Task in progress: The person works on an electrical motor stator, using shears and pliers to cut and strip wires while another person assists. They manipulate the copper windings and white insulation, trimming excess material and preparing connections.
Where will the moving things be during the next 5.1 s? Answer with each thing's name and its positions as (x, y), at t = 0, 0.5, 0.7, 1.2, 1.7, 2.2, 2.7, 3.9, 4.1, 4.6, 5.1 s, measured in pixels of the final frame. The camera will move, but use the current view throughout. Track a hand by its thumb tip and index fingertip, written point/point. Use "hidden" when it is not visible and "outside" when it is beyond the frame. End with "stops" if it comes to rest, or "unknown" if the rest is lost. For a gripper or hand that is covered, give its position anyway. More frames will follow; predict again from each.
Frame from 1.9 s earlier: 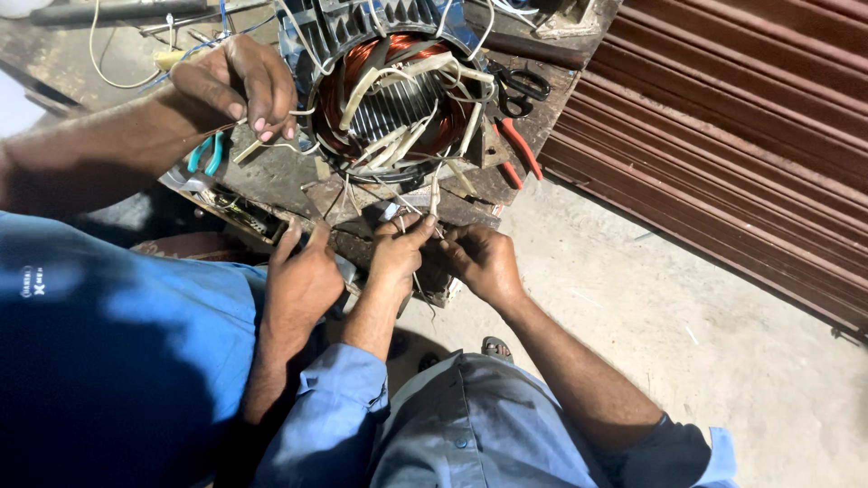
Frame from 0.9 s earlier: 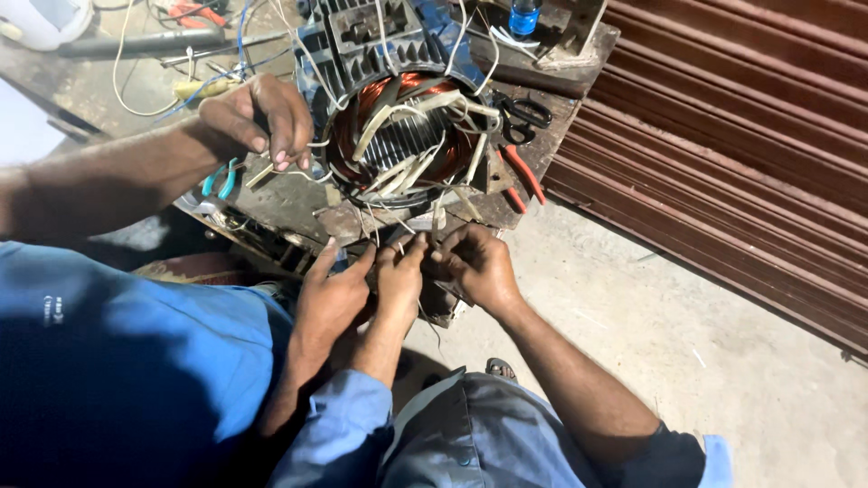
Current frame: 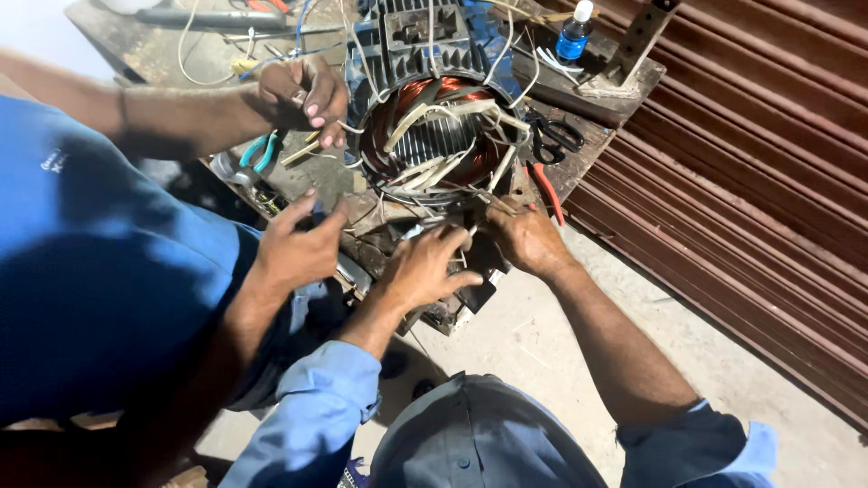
cream-sleeved copper lead wire: (468, 237) (481, 229) (484, 226) (499, 219) (494, 222) (489, 228) (481, 233) (466, 235) (469, 233) (462, 221) (503, 234)
left hand: (479, 276)/(464, 236) (472, 267)/(467, 246) (482, 259)/(473, 241) (492, 234)/(481, 232) (482, 235)/(474, 230) (473, 245)/(471, 236) (472, 246)/(466, 204) (446, 244)/(456, 232) (442, 242)/(458, 230) (458, 273)/(451, 262) (490, 241)/(490, 242)
right hand: (489, 231)/(485, 215) (489, 230)/(488, 214) (494, 234)/(490, 212) (514, 223)/(516, 207) (507, 222)/(507, 213) (500, 228)/(499, 219) (495, 234)/(490, 223) (485, 235)/(492, 220) (488, 237)/(495, 222) (529, 226)/(525, 217) (534, 232)/(525, 231)

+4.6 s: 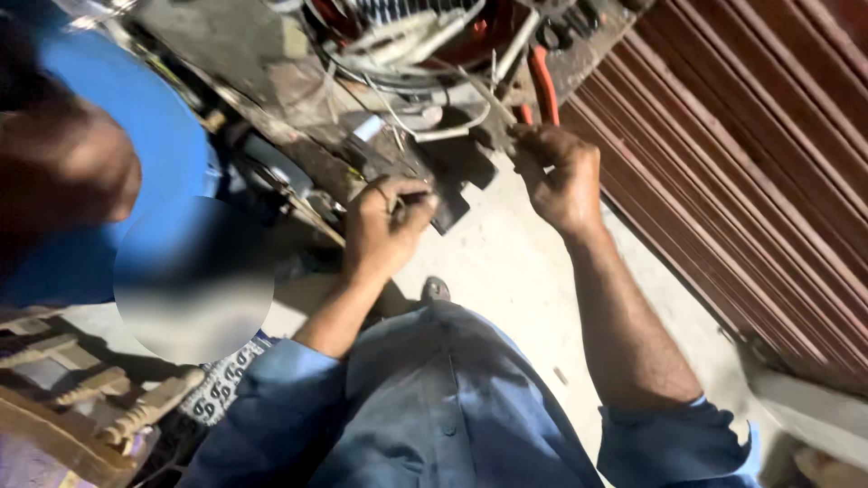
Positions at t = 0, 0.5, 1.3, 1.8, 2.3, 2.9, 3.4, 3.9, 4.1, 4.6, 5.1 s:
cream-sleeved copper lead wire: (441, 134) (489, 158) (501, 159) (491, 163) (469, 160) (464, 140) stops
thin white lead wire: hidden (432, 177) (400, 235) (423, 197) (406, 177) (380, 140) (380, 140) (383, 154) (384, 159) (386, 172) (374, 168)
small metal scraping blade: hidden hidden hidden (493, 247) (469, 262) (490, 225) hidden hidden hidden (400, 218) (492, 229)
left hand: (429, 200)/(422, 185) (473, 166)/(470, 165) (381, 184)/(415, 194) (474, 194)/(476, 197) (415, 196)/(426, 190) (352, 190)/(384, 198) (290, 146)/(297, 164) (255, 44)/(244, 41) (169, 81)/(161, 93) (378, 173)/(380, 177) (376, 183)/(384, 181)
right hand: (518, 152)/(515, 139) (527, 161)/(516, 158) (629, 156)/(597, 182) (486, 223)/(488, 222) (467, 253)/(465, 245) (509, 201)/(488, 207) (360, 184)/(358, 171) (341, 127)/(345, 110) (344, 120)/(349, 101) (403, 226)/(397, 227) (509, 213)/(491, 217)

